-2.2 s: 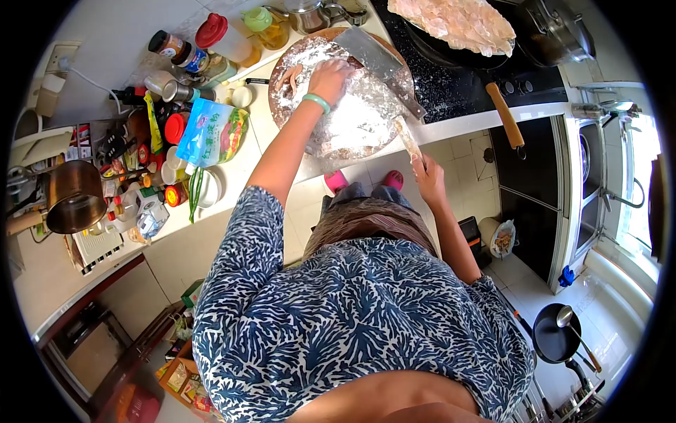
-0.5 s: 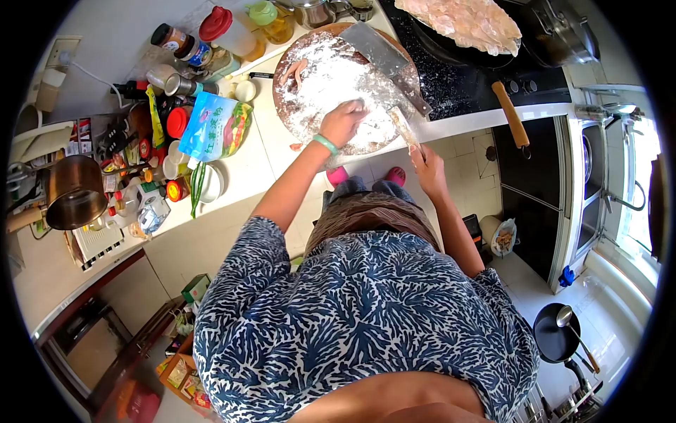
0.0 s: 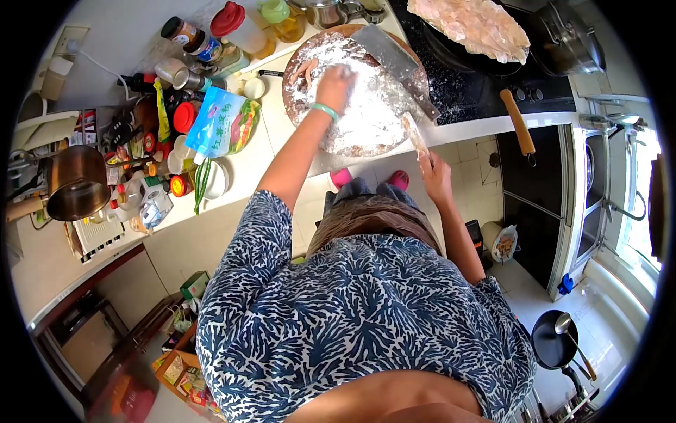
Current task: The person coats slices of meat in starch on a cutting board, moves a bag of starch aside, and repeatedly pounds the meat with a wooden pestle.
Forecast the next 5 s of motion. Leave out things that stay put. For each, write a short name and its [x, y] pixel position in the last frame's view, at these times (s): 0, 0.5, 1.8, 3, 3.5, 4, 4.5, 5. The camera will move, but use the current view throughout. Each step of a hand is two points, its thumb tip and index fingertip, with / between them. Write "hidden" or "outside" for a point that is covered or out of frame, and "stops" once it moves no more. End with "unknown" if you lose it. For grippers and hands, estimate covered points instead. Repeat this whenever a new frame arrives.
wooden pestle: [417, 139] [420, 141] [423, 143] [406, 150] [406, 133] [389, 132] [378, 137] [381, 140]
starch-coated meat slice: [307, 70] [307, 70] [370, 100] [368, 123] [363, 128] [357, 132] stops
left hand: [350, 79]/[356, 73] [310, 81]/[300, 83] [376, 94]/[376, 89] [368, 127]/[368, 114] [356, 135]/[354, 125] [348, 140]/[340, 139] stops
right hand: [422, 151]/[423, 160] [424, 154]/[425, 163] [428, 156]/[428, 164] [414, 163]/[418, 163] [407, 151]/[414, 150] [391, 154]/[401, 158] [379, 160]/[390, 160] [387, 160]/[399, 160]

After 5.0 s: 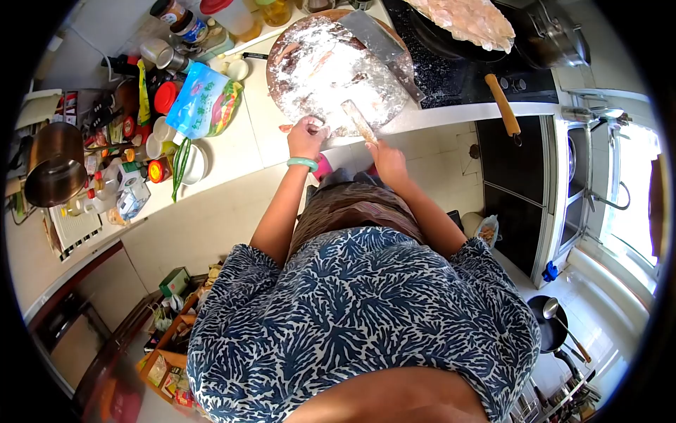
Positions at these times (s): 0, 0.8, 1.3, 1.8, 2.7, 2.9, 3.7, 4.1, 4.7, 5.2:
wooden pestle: [361, 124] [362, 119] [406, 115] [398, 119] [365, 118] [365, 118] [372, 109] [362, 117] [363, 116] [368, 114]
starch-coated meat slice: [336, 117] [335, 115] [349, 89] [339, 102] stops
left hand: [328, 125]/[316, 121] [327, 127]/[318, 120] [346, 80]/[350, 72] [364, 125]/[352, 109] [331, 110]/[323, 88] [331, 112]/[323, 89] [321, 111]/[322, 91] stops
right hand: [367, 143]/[379, 144] [369, 141]/[381, 146] [411, 135]/[407, 148] [405, 138]/[403, 151] [371, 139]/[382, 143] [370, 138]/[382, 143] [373, 136]/[384, 142] [367, 140]/[379, 146] [366, 146]/[379, 151] [371, 144]/[381, 147]

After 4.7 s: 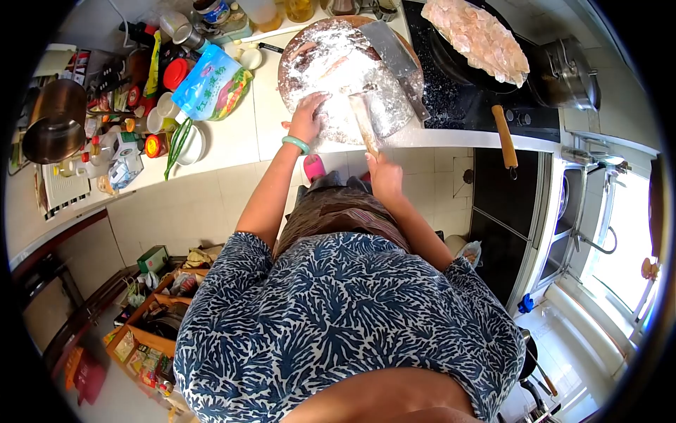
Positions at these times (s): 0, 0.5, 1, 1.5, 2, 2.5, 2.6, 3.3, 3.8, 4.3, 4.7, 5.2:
wooden pestle: [364, 126] [370, 125] [368, 127] [365, 123] [366, 129] [396, 136] [404, 145] [384, 126] [372, 129] [371, 131] [378, 126] [386, 122]
starch-coated meat slice: [340, 109] [341, 110] [341, 108] [340, 108] [344, 106] [364, 105] [370, 112] [349, 120] [351, 121] stops
left hand: [322, 113]/[328, 93] [322, 115]/[328, 93] [319, 113]/[326, 93] [319, 111]/[326, 91] [342, 93]/[347, 79] [358, 98]/[362, 90] [367, 103]/[375, 95] [337, 121]/[330, 114] [338, 122]/[331, 115] [337, 123]/[331, 115] [336, 124]/[331, 118] [335, 121]/[330, 112]
right hand: [362, 156]/[374, 163] [367, 155]/[377, 159] [371, 152]/[382, 158] [372, 152]/[382, 157] [374, 158]/[383, 160] [408, 157]/[395, 156] [417, 160]/[402, 162] [385, 148]/[386, 154] [372, 151]/[383, 157] [375, 150]/[386, 155] [378, 146]/[389, 153] [386, 141]/[394, 149]

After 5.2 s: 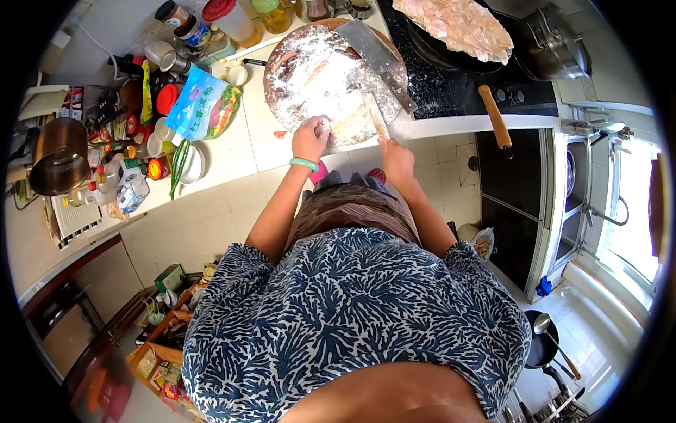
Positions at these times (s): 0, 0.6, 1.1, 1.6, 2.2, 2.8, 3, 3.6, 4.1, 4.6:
wooden pestle: [378, 119] [353, 131] [341, 135] [347, 133] [354, 132] [400, 125] [396, 125] [385, 129] [368, 118] [361, 121]
starch-coated meat slice: [346, 126] [337, 126] [333, 127] [335, 126] [339, 125] [348, 117] [347, 96] [340, 111] [332, 118] [333, 118]
left hand: [327, 125]/[321, 117] [321, 127]/[314, 114] [322, 131]/[306, 118] [322, 130]/[309, 120] [325, 128]/[310, 117] [336, 100]/[333, 98] [340, 79]/[340, 75] [354, 140]/[362, 129] [315, 129]/[314, 116] [318, 129]/[314, 116]
right hand: [380, 139]/[389, 146] [358, 156]/[369, 159] [350, 154]/[363, 158] [357, 155]/[370, 158] [361, 154]/[373, 158] [407, 146]/[404, 155] [403, 145]/[400, 154] [392, 150]/[393, 159] [370, 142]/[379, 149] [367, 143]/[379, 147]

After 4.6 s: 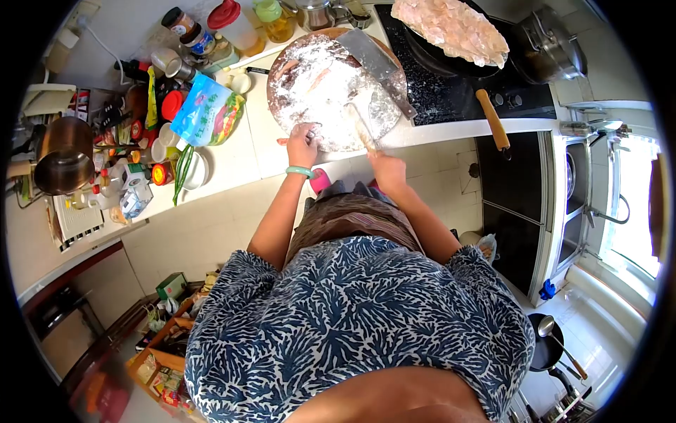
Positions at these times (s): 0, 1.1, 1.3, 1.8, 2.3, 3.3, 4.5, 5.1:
wooden pestle: [362, 129] [374, 111] [380, 113] [381, 130] [362, 131] [373, 132] [365, 129] [363, 129]
starch-coated meat slice: [335, 126] [350, 124] [353, 122] [350, 127] [340, 131] [346, 113] [337, 109] [337, 111]
left hand: [320, 137]/[316, 124] [343, 128]/[329, 125] [354, 125]/[341, 122] [337, 127]/[332, 119] [327, 141]/[328, 130] [336, 107]/[346, 92] [322, 100]/[320, 84] [320, 98]/[315, 86]
right hand: [369, 151]/[380, 154] [380, 138]/[388, 143] [394, 133]/[384, 137] [389, 147]/[392, 158] [364, 152]/[376, 154] [381, 154]/[392, 157] [373, 154]/[385, 159] [371, 153]/[383, 157]

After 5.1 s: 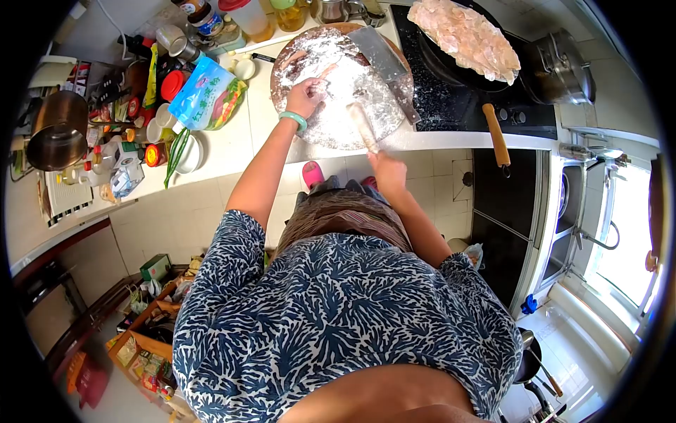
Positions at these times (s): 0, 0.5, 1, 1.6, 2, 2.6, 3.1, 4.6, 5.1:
wooden pestle: [363, 128] [368, 127] [386, 128] [371, 126] [356, 132] [377, 127] [361, 135] [350, 132] [361, 140]
starch-coated meat slice: [339, 107] [340, 106] [342, 109] [334, 121] [337, 122] [346, 122] [345, 124] [328, 128] [332, 123]
left hand: [323, 92]/[320, 80] [324, 93]/[321, 81] [343, 105]/[332, 102] [320, 128]/[309, 127] [324, 129]/[315, 128] [332, 129]/[323, 126] [333, 130]/[325, 124] [323, 135]/[307, 124] [328, 124]/[332, 114]
right hand: [368, 153]/[380, 158] [372, 152]/[384, 159] [392, 151]/[391, 160] [365, 154]/[367, 163] [352, 156]/[360, 166] [373, 157]/[378, 166] [359, 161]/[368, 171] [347, 157]/[357, 165] [368, 148]/[357, 155]

